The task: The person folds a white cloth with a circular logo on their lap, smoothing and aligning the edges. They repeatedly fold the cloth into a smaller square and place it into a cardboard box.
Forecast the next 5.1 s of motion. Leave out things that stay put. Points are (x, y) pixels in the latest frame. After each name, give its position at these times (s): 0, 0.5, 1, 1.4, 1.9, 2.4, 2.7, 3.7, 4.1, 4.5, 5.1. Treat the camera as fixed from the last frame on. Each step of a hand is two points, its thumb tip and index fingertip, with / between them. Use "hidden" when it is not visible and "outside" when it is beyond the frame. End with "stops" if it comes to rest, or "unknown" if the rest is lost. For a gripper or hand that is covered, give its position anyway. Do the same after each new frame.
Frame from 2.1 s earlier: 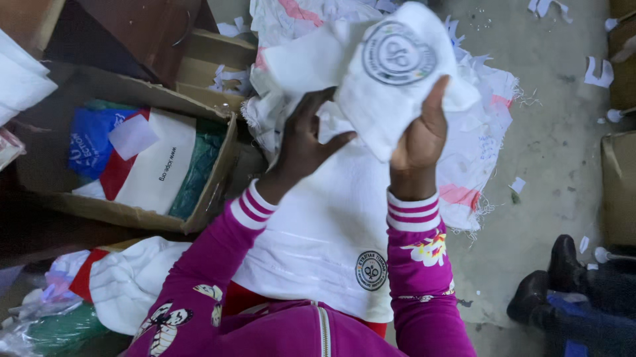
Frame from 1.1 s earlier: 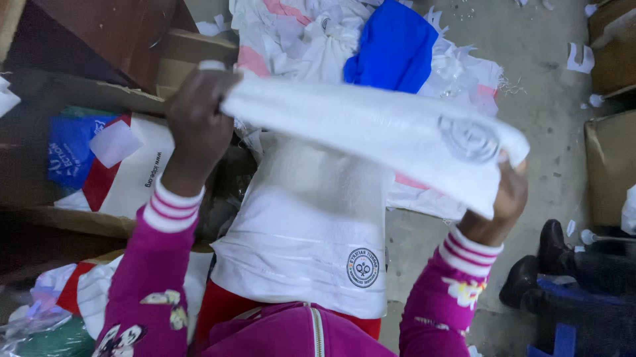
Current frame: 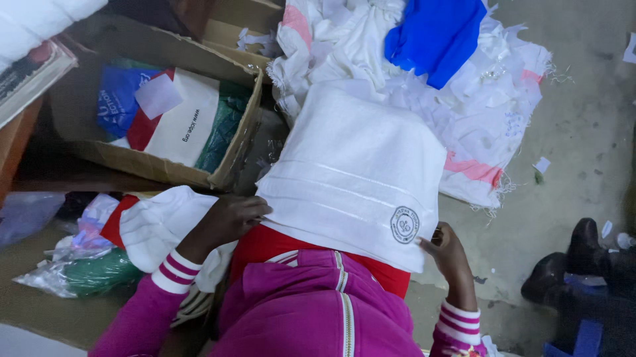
white towel with circular logo: (356, 174) (356, 169) (351, 174) (355, 172) (372, 146) outside (378, 115) (367, 126) outside (352, 149) (346, 168)
white towel with circular logo: hidden hidden hidden hidden hidden (413, 40) hidden hidden (399, 47) hidden hidden
left hand: (264, 226)/(266, 220) (266, 224)/(285, 220) (259, 229)/(280, 225) (255, 236)/(272, 224) (278, 149)/(280, 143) outside (273, 139)/(290, 127) (262, 147)/(272, 145) outside (253, 186)/(256, 189) (243, 223)/(240, 223)
right hand: (414, 245)/(432, 227) (392, 263)/(392, 238) (389, 280)/(389, 257) (390, 278)/(390, 259) (445, 220)/(442, 212) (616, 39)/(622, 32) (450, 183)/(443, 178) (441, 205)/(440, 203) (627, 69)/(620, 69) (433, 240)/(428, 232) (411, 276)/(408, 267)

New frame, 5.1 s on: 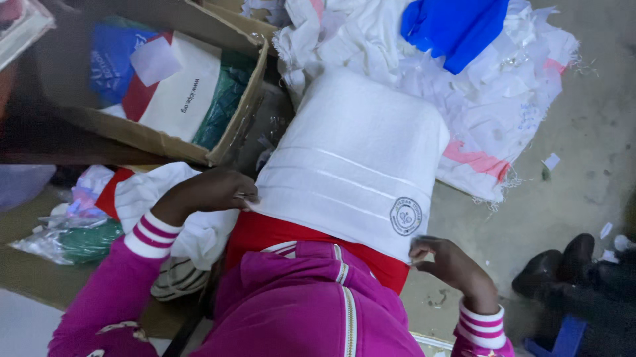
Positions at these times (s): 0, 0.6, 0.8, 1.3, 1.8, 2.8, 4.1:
white towel with circular logo: (356, 164) (348, 167) (344, 166) (343, 166) (325, 231) stops
white towel with circular logo: (174, 213) (174, 213) (174, 213) (189, 213) (276, 93) (361, 130) outside
left hand: (244, 212)/(241, 212) outside outside (185, 208)/(184, 210) (334, 186)/(331, 190) (335, 91)/(336, 78) outside
right hand: (412, 276)/(410, 267) (383, 225)/(384, 192) (381, 224)/(383, 191) (381, 226)/(383, 193) (380, 170)/(373, 159) (384, 211)/(363, 193) (572, 26)/(567, 5)

